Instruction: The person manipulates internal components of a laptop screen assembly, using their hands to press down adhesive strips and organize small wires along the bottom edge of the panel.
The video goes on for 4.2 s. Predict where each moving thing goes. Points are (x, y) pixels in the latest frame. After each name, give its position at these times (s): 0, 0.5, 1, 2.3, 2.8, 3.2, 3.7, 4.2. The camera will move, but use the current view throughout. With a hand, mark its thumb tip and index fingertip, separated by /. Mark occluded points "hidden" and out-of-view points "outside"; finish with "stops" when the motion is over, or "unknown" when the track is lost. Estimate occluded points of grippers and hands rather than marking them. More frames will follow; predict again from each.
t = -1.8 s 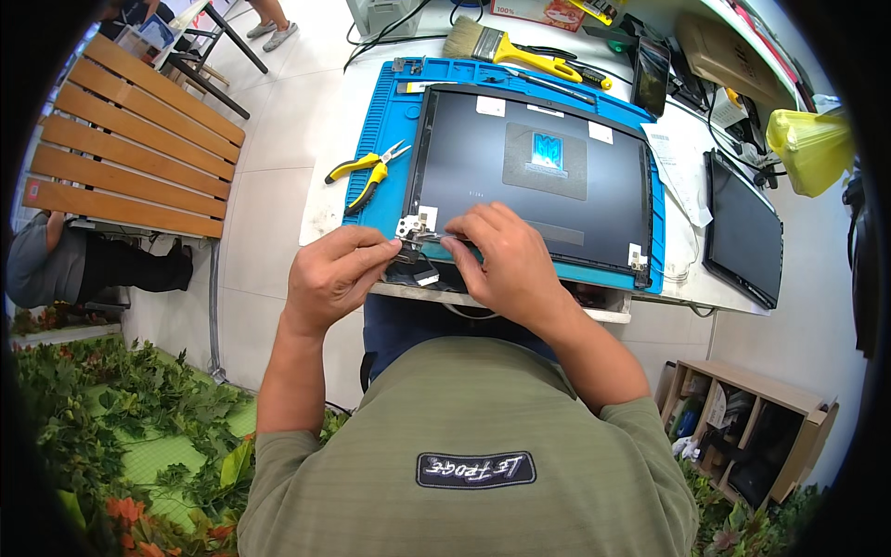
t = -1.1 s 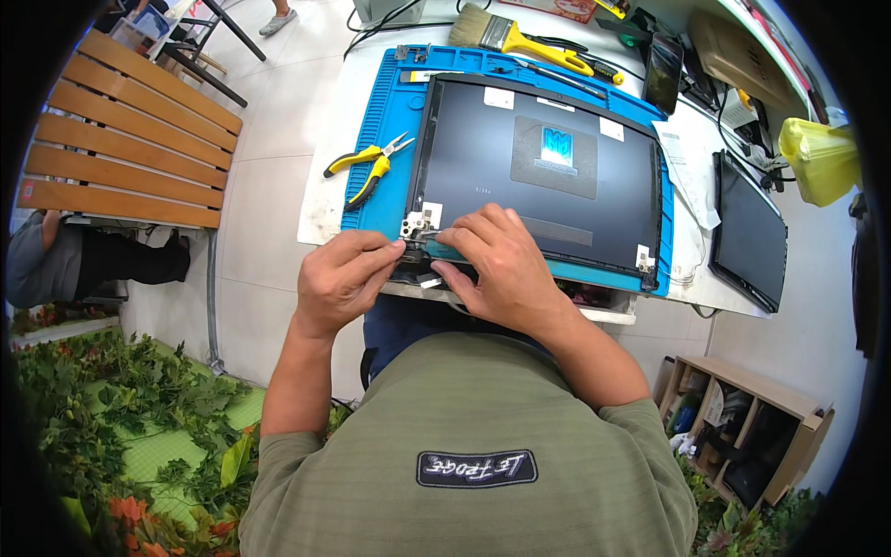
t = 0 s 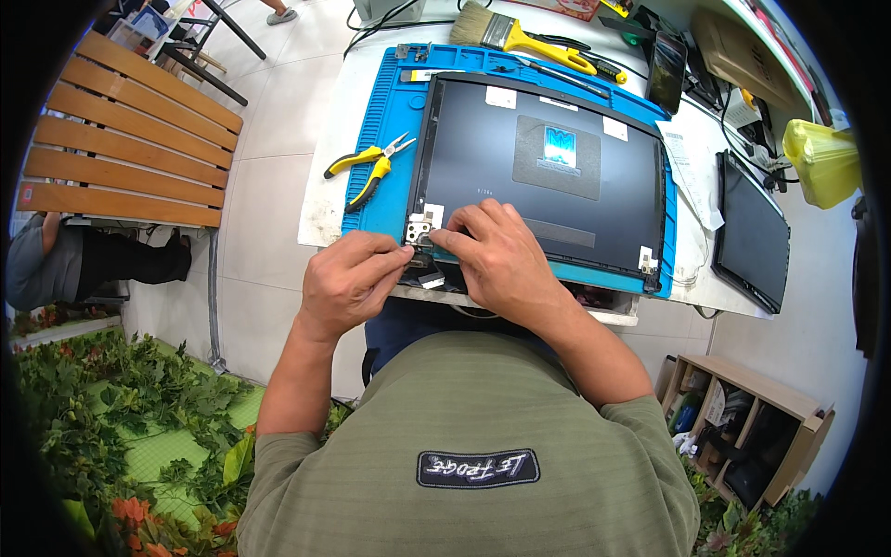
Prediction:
left hand: (401, 262)/(409, 251) (401, 269)/(408, 253) (411, 230)/(409, 218) (383, 237)/(410, 231) (377, 239)/(407, 229) (379, 244)/(404, 232) (378, 237)/(399, 232) (401, 229)/(394, 220)
right hand: (463, 252)/(440, 237) (464, 249)/(428, 233) (470, 252)/(433, 234) (466, 256)/(437, 235) (460, 254)/(433, 231) (454, 254)/(426, 231) (445, 253)/(424, 230) (444, 256)/(420, 230)

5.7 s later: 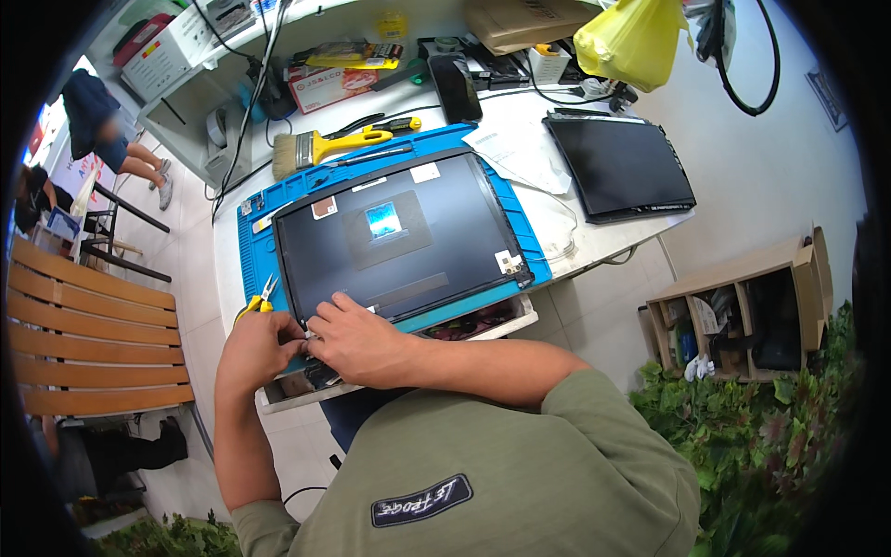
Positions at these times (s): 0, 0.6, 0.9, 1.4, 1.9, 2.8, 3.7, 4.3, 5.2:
left hand: (300, 347)/(294, 339) (300, 347)/(295, 338) (301, 346)/(295, 336) (299, 347)/(293, 340) (312, 376)/(296, 355) (310, 369)/(303, 371) (314, 372)/(307, 375) stops
right hand: (336, 355)/(325, 347) (338, 355)/(322, 345) (337, 356)/(323, 345) (337, 357)/(322, 346) (338, 353)/(328, 344) (348, 344)/(324, 332) (356, 336)/(327, 334) (357, 337)/(327, 336) (358, 334)/(319, 330)

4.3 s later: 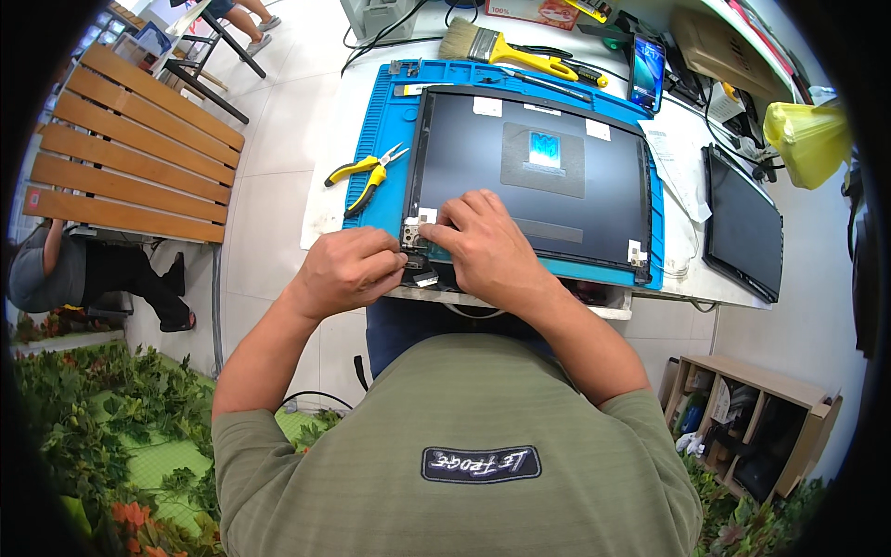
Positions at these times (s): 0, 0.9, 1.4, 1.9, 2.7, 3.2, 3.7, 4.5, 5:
small metal laptop hinge: (411, 237) (412, 239) (410, 237) (392, 221) (392, 228) (393, 227) (386, 219) (410, 222) (403, 233)
left hand: (400, 266)/(391, 265) (393, 272)/(395, 264) (390, 262)/(387, 261) (377, 238)/(371, 233) (379, 242)/(371, 233) (383, 239)/(375, 231) (380, 225)/(375, 219) (400, 225)/(395, 222) (393, 237)/(385, 230)

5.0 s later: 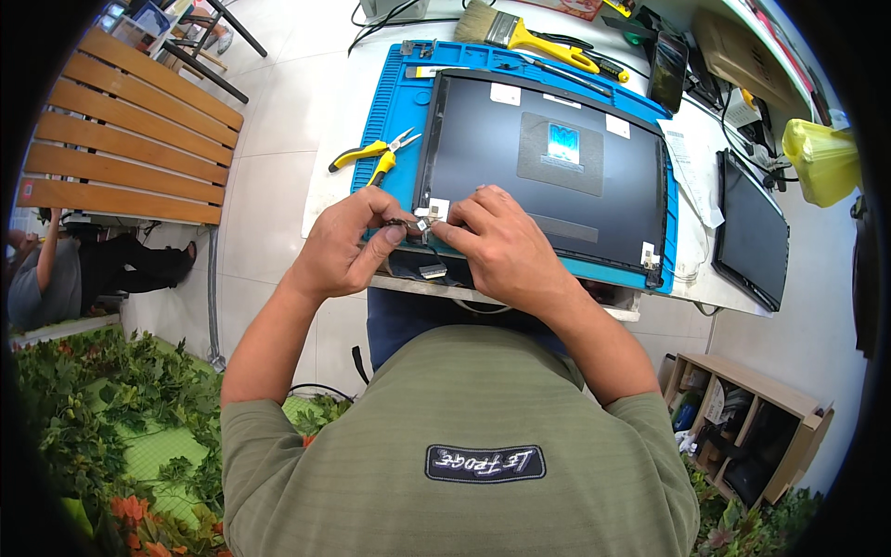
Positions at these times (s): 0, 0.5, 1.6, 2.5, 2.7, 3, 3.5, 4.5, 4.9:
small metal laptop hinge: (412, 224) (397, 210) (407, 214) (405, 206) (407, 207) (406, 210) (413, 225) (401, 203) (403, 209)
left hand: (402, 229)/(393, 221) (392, 217)/(384, 209) (399, 221)/(395, 212) (387, 220)/(384, 211) (392, 224)/(385, 212) (388, 223)/(386, 213) (396, 238)/(395, 229) (383, 227)/(381, 219) (386, 230)/(381, 223)
right hand: (468, 245)/(443, 229) (468, 245)/(440, 228) (451, 263)/(442, 234) (449, 264)/(432, 231) (450, 262)/(433, 231) (454, 269)/(437, 223) (457, 269)/(448, 226) (460, 268)/(456, 224) (451, 262)/(440, 226)

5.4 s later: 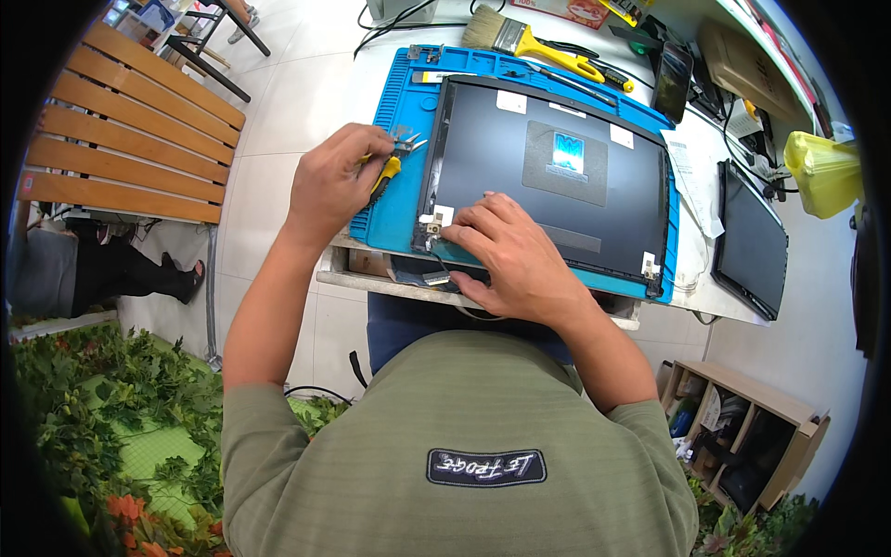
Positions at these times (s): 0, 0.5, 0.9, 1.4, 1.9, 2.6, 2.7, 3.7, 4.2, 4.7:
black display cable with silver connector: (437, 276) (437, 276) (427, 263) (413, 245) (412, 226) (415, 236) (415, 238) (408, 235) (422, 237) (420, 256)
small strip of clear tape: hidden hidden hidden hidden hidden (436, 222) (436, 218) (719, 319) hidden hidden
left hand: (382, 161)/(387, 151) (422, 283)/(433, 250) (430, 271)/(431, 240) (429, 254)/(425, 236) (427, 244)/(419, 235) (429, 249)/(417, 236) (429, 248)/(416, 236) (399, 252)/(398, 233) (414, 255)/(416, 232) (430, 265)/(418, 241)
right hand: (461, 276)/(449, 234) (452, 263)/(453, 238) (446, 266)/(450, 242) (457, 263)/(457, 238) (464, 253)/(459, 242) (456, 223)/(438, 212) (457, 219)/(441, 207) (714, 332)/(723, 320) (688, 326)/(729, 296) (460, 264)/(456, 253)

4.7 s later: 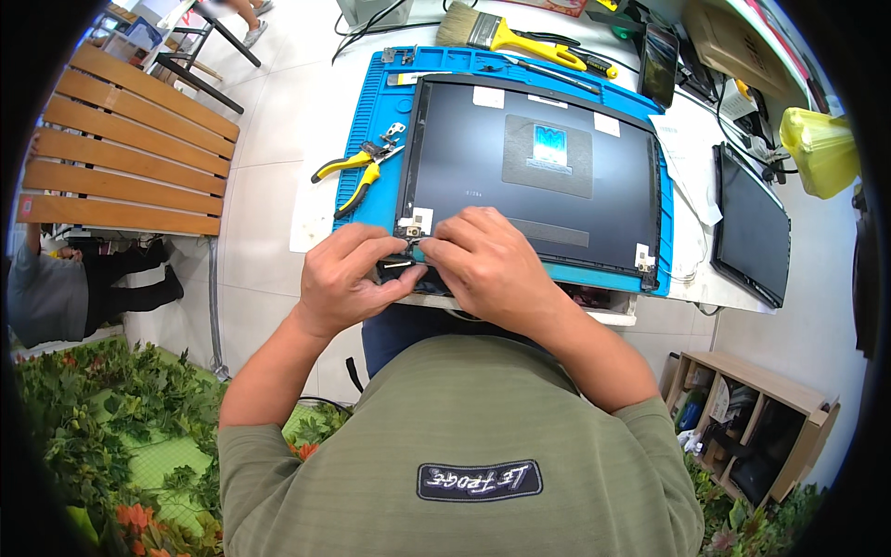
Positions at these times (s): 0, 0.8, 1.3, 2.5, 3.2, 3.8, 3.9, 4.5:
black display cable with silver connector: (398, 260) (391, 232) (400, 203) (416, 272) (411, 264) (415, 263) (421, 263) (421, 246)
left hand: (413, 268)/(399, 246) (398, 241)/(390, 230) (400, 233)/(392, 225) (395, 272)/(403, 253) (388, 259)/(403, 247) (388, 260)/(404, 247) (386, 260)/(403, 246) (375, 260)/(399, 253)
right hand: (443, 266)/(438, 255) (435, 262)/(425, 243) (443, 265)/(424, 246) (440, 252)/(419, 244) (441, 253)/(419, 244) (430, 267)/(436, 259) (434, 264)/(438, 259) (436, 275)/(424, 254)

